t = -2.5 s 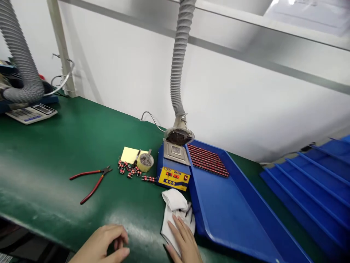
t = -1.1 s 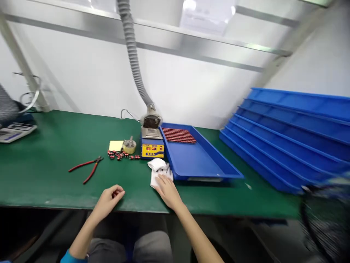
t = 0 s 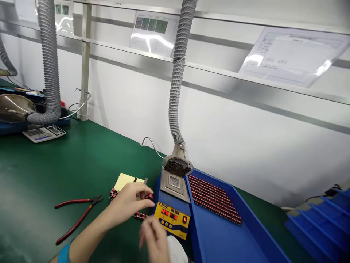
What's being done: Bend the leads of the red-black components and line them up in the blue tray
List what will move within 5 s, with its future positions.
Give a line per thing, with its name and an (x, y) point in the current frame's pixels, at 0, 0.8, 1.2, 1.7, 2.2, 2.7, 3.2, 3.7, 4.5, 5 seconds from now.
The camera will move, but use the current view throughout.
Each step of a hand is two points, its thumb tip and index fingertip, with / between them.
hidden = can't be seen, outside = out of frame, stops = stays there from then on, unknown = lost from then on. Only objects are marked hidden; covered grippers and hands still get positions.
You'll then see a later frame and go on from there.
red-black component with wire leads: (148, 197) (173, 203) (177, 202) (177, 219) (178, 216) (178, 213) (171, 208) (167, 207) (165, 205) (165, 205)
left hand: (150, 202)/(152, 199) (174, 185)/(172, 193) (183, 207)/(180, 186) (187, 235)/(187, 200) (184, 230)/(185, 200) (184, 220)/(186, 200) (181, 210)/(185, 203) (179, 205)/(180, 214) (178, 203)/(178, 211) (180, 202)/(179, 212)
right hand: (143, 226)/(136, 232) (177, 205)/(178, 203) (182, 205)/(184, 201) (191, 208)/(189, 219) (186, 210)/(182, 216) (184, 206)/(184, 217) (183, 206)/(180, 211) (181, 208)/(181, 213) stops

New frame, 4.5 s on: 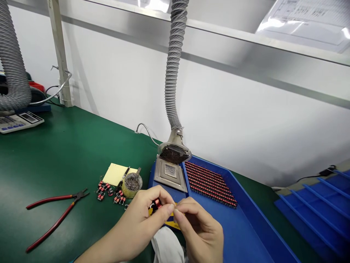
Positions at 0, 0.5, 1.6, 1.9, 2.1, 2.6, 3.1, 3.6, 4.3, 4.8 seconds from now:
red-black component with wire leads: (156, 205) (156, 204) (162, 216) (160, 217) (159, 217) (158, 215) (159, 218) hidden hidden hidden
left hand: (174, 203)/(173, 214) (175, 203)/(174, 215) (174, 210)/(177, 223) (173, 209)/(176, 223) (172, 212)/(178, 224) (172, 209)/(175, 223) (172, 207)/(178, 220) (173, 212)/(177, 225) (172, 212)/(175, 228) (176, 216)/(175, 229)
right hand: (173, 209)/(173, 217) (175, 207)/(175, 216) (182, 218)/(179, 216) (191, 208)/(187, 236) (178, 217)/(178, 212) (179, 217)/(179, 213) (181, 215)/(181, 213) (184, 210)/(180, 229) (190, 205)/(186, 232) (183, 207)/(181, 233)

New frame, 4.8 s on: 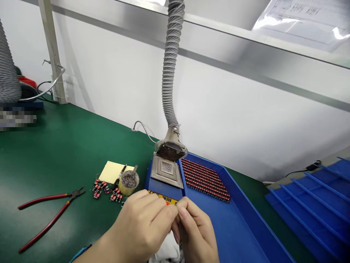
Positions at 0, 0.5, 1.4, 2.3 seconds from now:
red-black component with wire leads: hidden hidden (158, 197) (153, 204)
left hand: (171, 211)/(170, 225) (168, 205)/(172, 218) (169, 201)/(173, 188) (141, 164)/(142, 171)
right hand: (179, 203)/(176, 228) (176, 206)/(170, 211) (191, 202)/(188, 214) (158, 204)/(161, 202)

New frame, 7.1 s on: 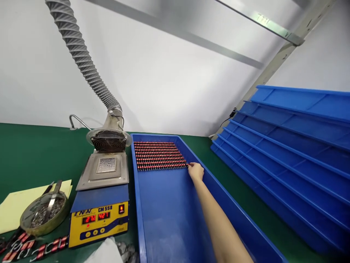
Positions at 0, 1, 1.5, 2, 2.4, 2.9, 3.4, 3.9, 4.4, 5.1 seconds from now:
red-black component with wire leads: (188, 165) (188, 166) (181, 172) stops
red-black component with wire leads: (40, 252) (40, 252) (40, 252) (35, 256) (31, 260) outside outside outside outside outside
right hand: (188, 163)/(189, 161) (188, 164)/(190, 163) (173, 176)/(179, 186) unknown

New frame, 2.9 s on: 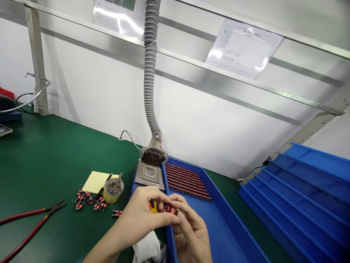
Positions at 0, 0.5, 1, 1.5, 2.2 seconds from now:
red-black component with wire leads: (171, 210) (160, 205) (164, 198) (164, 216) (161, 213)
left hand: (178, 217)/(174, 212) (169, 193)/(167, 196) (166, 196)/(164, 178) (170, 235)/(172, 194) (168, 228)/(170, 194)
right hand: (178, 211)/(172, 206) (164, 198)/(165, 199) (167, 199)/(169, 195) (173, 205)/(168, 218) (168, 205)/(165, 213)

